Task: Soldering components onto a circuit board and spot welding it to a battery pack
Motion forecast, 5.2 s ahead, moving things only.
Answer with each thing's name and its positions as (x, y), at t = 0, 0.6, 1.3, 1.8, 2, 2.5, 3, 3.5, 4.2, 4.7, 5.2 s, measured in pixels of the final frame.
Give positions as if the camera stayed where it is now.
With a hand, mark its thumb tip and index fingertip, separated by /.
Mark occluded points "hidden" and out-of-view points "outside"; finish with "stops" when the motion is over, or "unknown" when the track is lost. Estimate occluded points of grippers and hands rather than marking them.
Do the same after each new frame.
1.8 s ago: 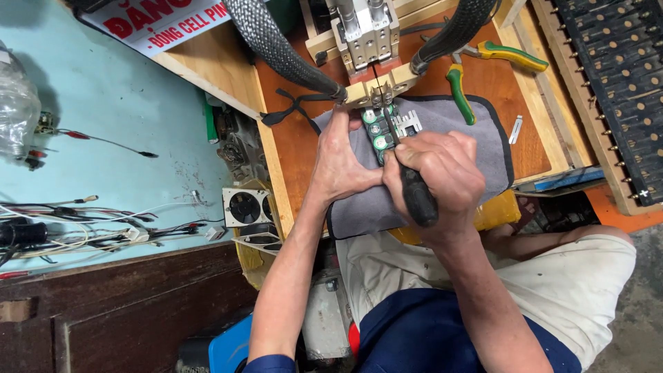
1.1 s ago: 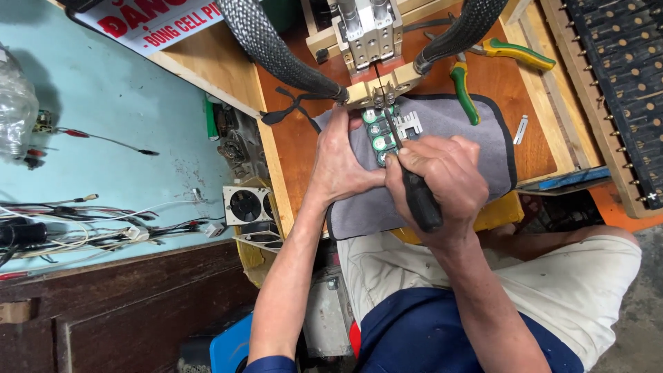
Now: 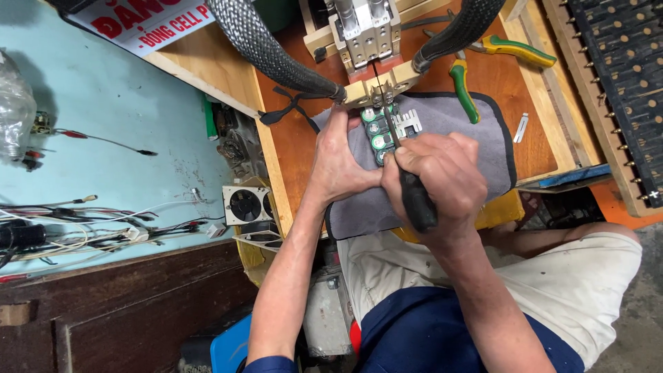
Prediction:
black-handled screwdriver: (410, 181) (409, 182) (409, 182) (409, 182) (408, 181) (408, 182) (411, 192) (481, 200) (485, 133) (483, 114) (481, 116)
right hand: (390, 150)/(393, 158) (391, 150)/(392, 159) (391, 149)/(392, 160) (390, 150)/(392, 159) (391, 150)/(392, 159) (390, 150)/(389, 159) (386, 162)/(392, 168) (451, 169)/(467, 173) (470, 112)/(470, 109) (444, 125)/(476, 85) (437, 170)/(475, 74)

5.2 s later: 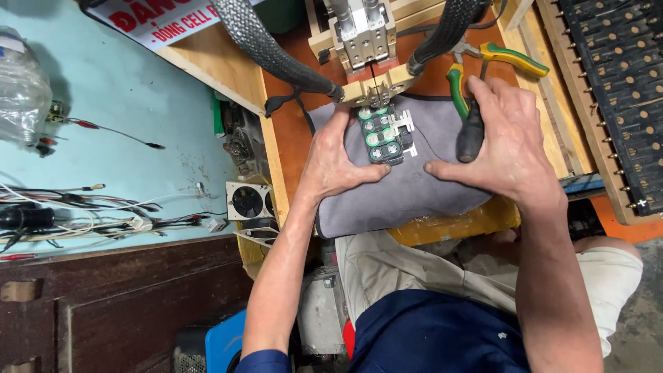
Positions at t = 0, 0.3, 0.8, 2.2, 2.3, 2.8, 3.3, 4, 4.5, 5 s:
right hand: (430, 171)/(469, 79) (424, 151)/(467, 106) (421, 159)/(466, 105) (416, 167)/(460, 108) (416, 167)/(459, 108) (418, 158)/(445, 123) (404, 149)/(412, 134) (408, 144)/(412, 135) stops

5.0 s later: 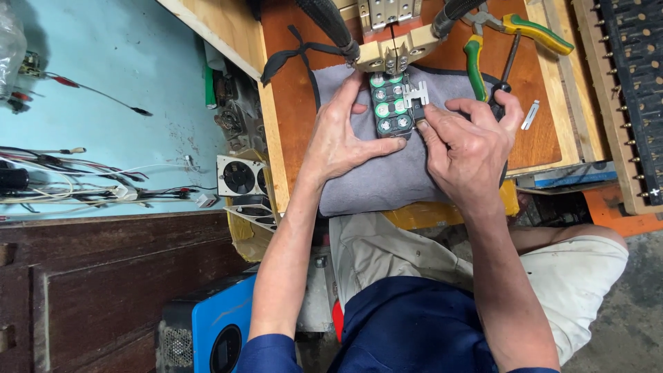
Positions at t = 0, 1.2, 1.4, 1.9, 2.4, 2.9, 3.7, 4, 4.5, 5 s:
green-celled battery pack with circuit board: (393, 105) (409, 100) (409, 100) (408, 101) (409, 101) (410, 100) (408, 105) (405, 122) (387, 152) (339, 185)
left hand: (403, 142)/(373, 64) (416, 140)/(388, 71) (416, 140)/(388, 69) (417, 141)/(386, 63) (418, 141)/(387, 68) (419, 141)/(390, 69) (418, 147)/(389, 71) (415, 173)/(393, 89) (404, 186)/(370, 114) (338, 244)/(329, 149)
right hand: (424, 116)/(424, 110) (437, 114)/(438, 109) (437, 115)/(438, 110) (438, 113)/(438, 110) (438, 113)/(440, 111) (439, 112)/(440, 111) (438, 123)/(441, 119) (431, 146)/(439, 133) (441, 148)/(435, 133) (435, 129)/(435, 119)

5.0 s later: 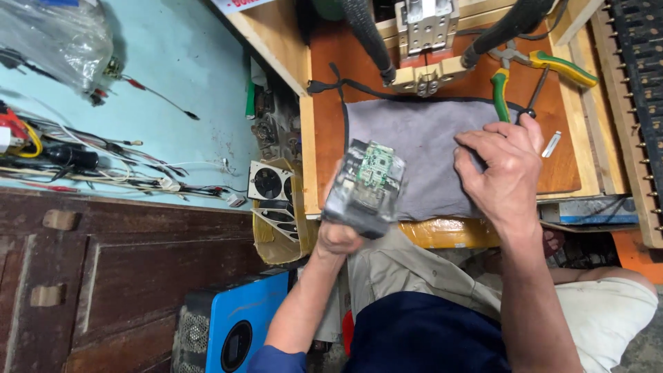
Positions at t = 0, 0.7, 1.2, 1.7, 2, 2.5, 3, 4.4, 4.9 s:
green-celled battery pack with circuit board: (366, 186) (376, 164) (389, 165) (393, 150) (394, 147) (398, 147) (398, 146) (386, 152) (388, 152)
black-handled screwdriver: (527, 113) (527, 113) (527, 113) (527, 113) (527, 113) (527, 113) (527, 113) (527, 113) (519, 130)
left hand: (361, 237)/(360, 154) (330, 156)/(389, 153) (349, 154)/(410, 176) (344, 139)/(346, 131) (394, 130)/(401, 110) (393, 145)/(398, 122) (405, 163)/(398, 134) (388, 184)/(382, 162) (403, 195)/(385, 163)
right hand: (458, 147)/(459, 138) (405, 208)/(421, 159) (400, 185)/(419, 143) (410, 165)/(421, 127) (408, 165)/(420, 128) (407, 164)/(419, 130) (407, 163)/(418, 131) (532, 124)/(506, 105) (537, 123)/(510, 107)

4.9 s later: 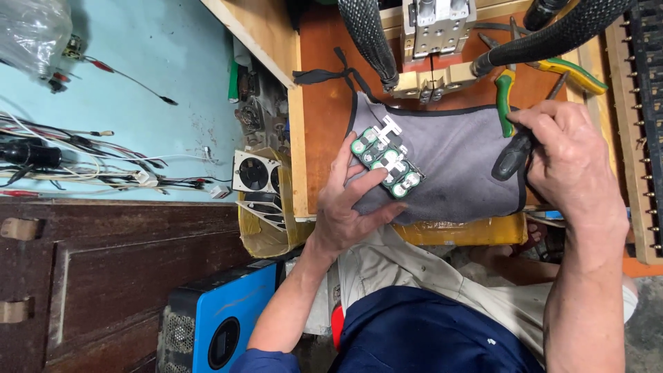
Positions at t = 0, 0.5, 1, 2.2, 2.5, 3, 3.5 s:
black-handled screwdriver: (523, 138) (565, 196) (476, 205) (460, 225) (460, 226) (459, 232) (461, 233)
right hand: (543, 132)/(517, 114) (529, 174)/(546, 172) (436, 196)/(452, 187) (422, 204)/(433, 205) (426, 203)/(440, 204) (425, 206)/(442, 209) (429, 206)/(448, 211)

